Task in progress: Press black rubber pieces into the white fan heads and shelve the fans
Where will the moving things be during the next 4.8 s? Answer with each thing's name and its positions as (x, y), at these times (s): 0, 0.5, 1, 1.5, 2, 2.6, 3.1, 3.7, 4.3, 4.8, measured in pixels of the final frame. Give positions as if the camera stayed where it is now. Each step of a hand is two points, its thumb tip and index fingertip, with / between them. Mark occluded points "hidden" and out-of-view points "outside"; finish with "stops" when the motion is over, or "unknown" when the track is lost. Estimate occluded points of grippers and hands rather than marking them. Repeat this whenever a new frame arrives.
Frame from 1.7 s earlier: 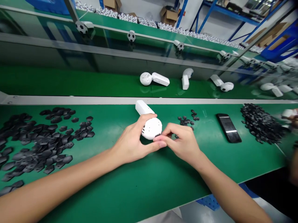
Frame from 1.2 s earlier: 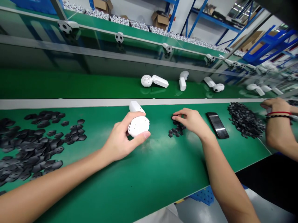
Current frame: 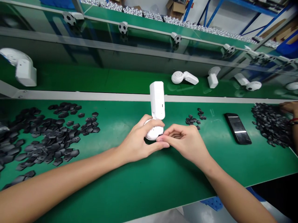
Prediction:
white handheld fan: (156, 115) (156, 117) (151, 108) (159, 114) (167, 117) (153, 111) (139, 62) (183, 74) stops
white handheld fan: (21, 65) (21, 65) (21, 65) (21, 65) (21, 65) (21, 65) (21, 65) (107, 118) (173, 159) (159, 139)
black rubber piece: hidden hidden (193, 114) (160, 130) (158, 129) (157, 128) hidden hidden hidden hidden
left hand: (168, 146)/(164, 128) (162, 133)/(161, 129) (159, 133)/(152, 108) (158, 136)/(160, 119) (168, 139)/(163, 125) (157, 127)/(159, 119) (140, 77)/(130, 72) unknown
right hand: (159, 139)/(163, 139) (190, 116)/(189, 117) (192, 113)/(193, 116) (161, 132)/(162, 132) (159, 137)/(163, 137) (177, 114)/(176, 124) (184, 110)/(183, 118) (181, 115)/(180, 123) (195, 138)/(171, 131) (184, 131)/(186, 131)

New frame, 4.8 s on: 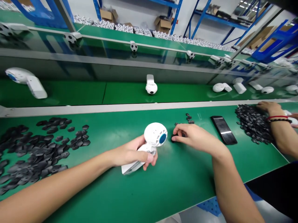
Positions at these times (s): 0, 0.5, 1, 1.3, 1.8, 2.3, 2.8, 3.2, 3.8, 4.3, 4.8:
white handheld fan: (147, 147) (139, 147) (139, 147) (139, 148) (138, 149) (137, 147) (130, 149) (138, 133) (147, 134) (143, 130) (138, 129)
black rubber piece: hidden (171, 134) (154, 133) (152, 135) (150, 135) (149, 134) (146, 135) hidden hidden hidden hidden
black rubber piece: hidden hidden hidden hidden hidden hidden (178, 123) (155, 136) (155, 140) hidden hidden
black rubber piece: hidden hidden hidden hidden hidden hidden hidden hidden hidden (177, 128) (165, 131)
left hand: (157, 161)/(157, 150) (154, 137)/(147, 125) (153, 132)/(148, 121) (159, 139)/(149, 123) (158, 141)/(149, 125) (155, 137)/(149, 123) (145, 123)/(147, 125) (150, 139)/(147, 115) (160, 146)/(152, 120) (152, 142)/(148, 114) (152, 140)/(145, 116)
right hand: (172, 137)/(175, 137) (172, 134)/(172, 137) (151, 137)/(154, 136) (151, 139)/(158, 134) (152, 139)/(150, 123) (178, 121)/(177, 121) (178, 122)/(177, 123) (154, 139)/(157, 139) (159, 138)/(161, 142) (177, 128)/(176, 128) (165, 132)/(163, 131)

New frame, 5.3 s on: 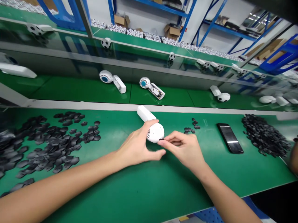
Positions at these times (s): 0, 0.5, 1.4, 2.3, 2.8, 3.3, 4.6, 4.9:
white handheld fan: (152, 126) (149, 127) (151, 128) (149, 128) (146, 124) (151, 123) (150, 121) (152, 122)
black rubber piece: hidden hidden hidden hidden (174, 126) (166, 134) hidden hidden
left hand: (161, 150)/(158, 122) (163, 147)/(156, 124) (160, 146)/(157, 127) (158, 145)/(156, 127) (155, 137)/(152, 122) (158, 145)/(155, 127) (155, 137)/(155, 132) (156, 140)/(157, 123)
right hand: (159, 143)/(163, 145) (155, 143)/(162, 145) (178, 129)/(174, 128) (178, 126)/(174, 126) (176, 126)/(172, 127) (165, 136)/(166, 135) (177, 123)/(174, 121) (177, 123)/(176, 121)

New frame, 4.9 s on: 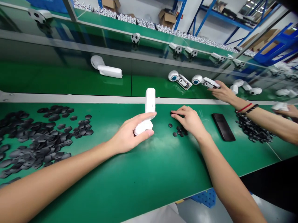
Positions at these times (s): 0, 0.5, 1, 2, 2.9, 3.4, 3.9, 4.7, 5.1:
white handheld fan: (147, 114) (142, 104) (157, 116) (160, 119) (163, 131) (139, 89) (147, 77) stops
white handheld fan: hidden (49, 60) (49, 60) (49, 60) (49, 60) (49, 60) (49, 60) (153, 124) (146, 128)
black rubber piece: (172, 113) (158, 123) (155, 132) hidden hidden (143, 104) hidden hidden hidden
left hand: (152, 132)/(152, 115) (151, 129)/(147, 113) (148, 136)/(155, 121) (156, 143)/(156, 123) (158, 144)/(156, 131) (142, 114)/(139, 100) (110, 71)/(101, 72) (142, 132)/(150, 111) (136, 98)/(143, 105)
right hand: (173, 114)/(172, 113) (158, 125)/(155, 123) (154, 133)/(153, 134) (151, 138)/(153, 134) (154, 141)/(159, 135) (188, 106)/(182, 107) (176, 116)/(173, 118) (177, 122)/(172, 125) (161, 127)/(158, 128)

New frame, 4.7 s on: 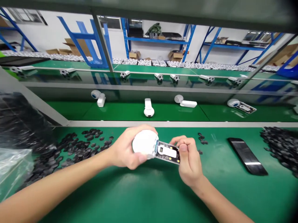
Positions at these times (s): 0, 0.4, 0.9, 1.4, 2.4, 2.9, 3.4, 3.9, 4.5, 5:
white handheld fan: (156, 147) (155, 150) (152, 162) (152, 162) (152, 158) (148, 155) (148, 151) (157, 149) (154, 142) (153, 148)
black rubber piece: hidden (167, 147) (161, 152) (162, 153) (156, 147) (153, 144) hidden hidden hidden hidden
black rubber piece: hidden hidden hidden hidden hidden (179, 145) (171, 147) (168, 156) hidden hidden
black rubber piece: hidden hidden hidden hidden hidden hidden hidden hidden (186, 157) (177, 150)
left hand: (148, 153)/(155, 137) (147, 125)/(152, 130) (156, 136)/(159, 145) (167, 158)/(160, 141) (161, 143)/(158, 138) (153, 134)/(155, 136) (157, 141)/(157, 132) (172, 167)/(163, 136) (162, 148)/(160, 135) (161, 161)/(161, 138)
right hand: (181, 146)/(176, 149) (168, 150)/(165, 151) (162, 156)/(164, 154) (162, 155)/(165, 155) (181, 149)/(180, 149) (181, 147)/(179, 145) (171, 149)/(172, 149) (163, 159)/(169, 160) (187, 156)/(188, 156) (179, 152)/(180, 154)

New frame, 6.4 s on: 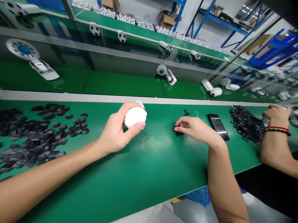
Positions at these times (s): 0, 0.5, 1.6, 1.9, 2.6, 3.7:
white handheld fan: (136, 116) (134, 115) (145, 115) (145, 117) (139, 110) (157, 125)
black rubber piece: (176, 129) (167, 121) (148, 135) hidden hidden hidden
left hand: (145, 123)/(141, 111) (143, 120)/(141, 109) (154, 141)/(152, 128) (149, 133)/(150, 126) (146, 134)/(141, 111) (154, 142)/(151, 127)
right hand: (175, 128)/(177, 128) (167, 120)/(167, 122) (146, 136)/(148, 139) (182, 110)/(177, 115) (174, 120)/(176, 118) (148, 140)/(150, 139)

